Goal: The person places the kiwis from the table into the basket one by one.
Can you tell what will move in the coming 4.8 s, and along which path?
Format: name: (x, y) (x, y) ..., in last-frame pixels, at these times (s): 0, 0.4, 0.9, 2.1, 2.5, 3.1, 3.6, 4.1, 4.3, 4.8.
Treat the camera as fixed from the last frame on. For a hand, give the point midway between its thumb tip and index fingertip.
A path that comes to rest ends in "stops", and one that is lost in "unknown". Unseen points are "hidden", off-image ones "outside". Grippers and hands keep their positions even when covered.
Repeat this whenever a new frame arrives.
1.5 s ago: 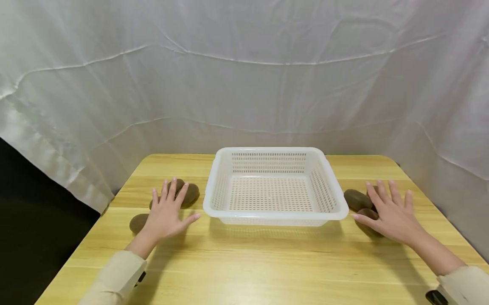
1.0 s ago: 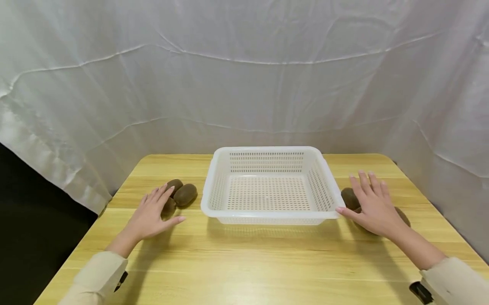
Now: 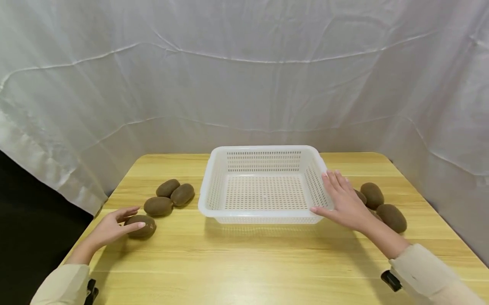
brown kiwi: (141, 226) (141, 226) (140, 226) (139, 217) (143, 207) (159, 194) (173, 189) (186, 186) (193, 185) (210, 183)
left hand: (143, 215) (138, 221) (135, 225) (134, 216) (138, 205) (153, 192) (168, 188) (181, 186) (188, 186) (205, 183)
right hand: (319, 190) (314, 191) (312, 191) stops

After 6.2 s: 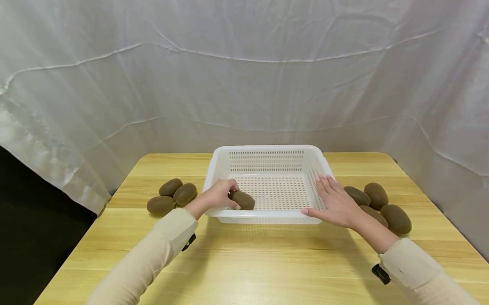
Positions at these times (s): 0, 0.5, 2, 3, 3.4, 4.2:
left hand: (240, 200) (243, 196) (200, 186) (170, 192) (164, 194) (161, 202)

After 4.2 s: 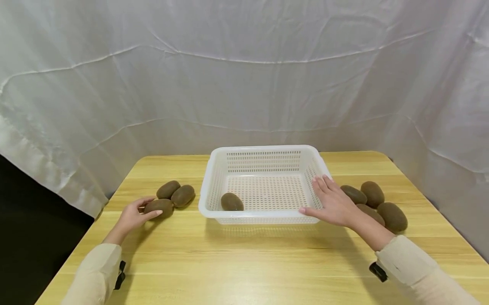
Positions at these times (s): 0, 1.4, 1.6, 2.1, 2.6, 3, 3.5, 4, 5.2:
brown kiwi: (159, 208) (161, 204) (162, 203) (169, 198) (180, 192) (192, 189) (212, 188) (233, 192) (278, 188)
left hand: (159, 204) (158, 202) (160, 201) (165, 196) (177, 190) (188, 187) (210, 187) (232, 190) (240, 188)

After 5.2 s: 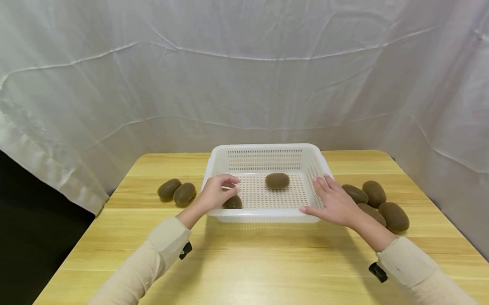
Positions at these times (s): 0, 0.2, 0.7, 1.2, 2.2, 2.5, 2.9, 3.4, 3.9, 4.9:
left hand: (241, 186) (235, 183) (215, 179) (197, 185) (180, 194) (180, 195) (183, 195) (183, 196) (184, 196) (180, 186)

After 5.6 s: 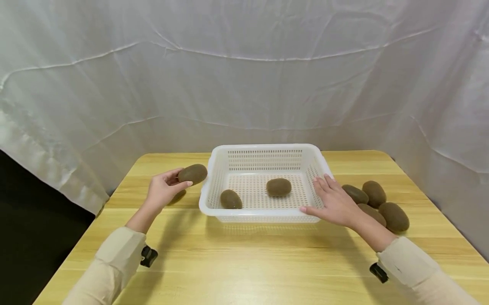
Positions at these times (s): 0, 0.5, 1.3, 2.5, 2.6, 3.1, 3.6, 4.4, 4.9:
brown kiwi: (193, 175) (210, 176) (241, 187) (252, 195) stops
left hand: (189, 175) (207, 176) (237, 186) (229, 181) (226, 181) (209, 182) (195, 184) (176, 187) (173, 188)

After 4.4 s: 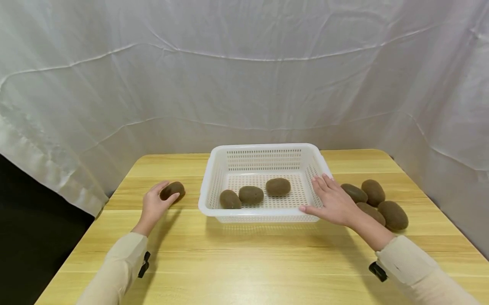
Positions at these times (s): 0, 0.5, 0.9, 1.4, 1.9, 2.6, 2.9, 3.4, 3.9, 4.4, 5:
brown kiwi: (173, 191) (173, 191) (173, 192) (172, 193) (172, 195) (174, 193) (177, 191) (184, 184) (192, 178) (208, 174) (228, 175)
left hand: (175, 188) (172, 189) (172, 191) (171, 193) (170, 194) (172, 192) (174, 190) (182, 184) (190, 178) (206, 174) (228, 175)

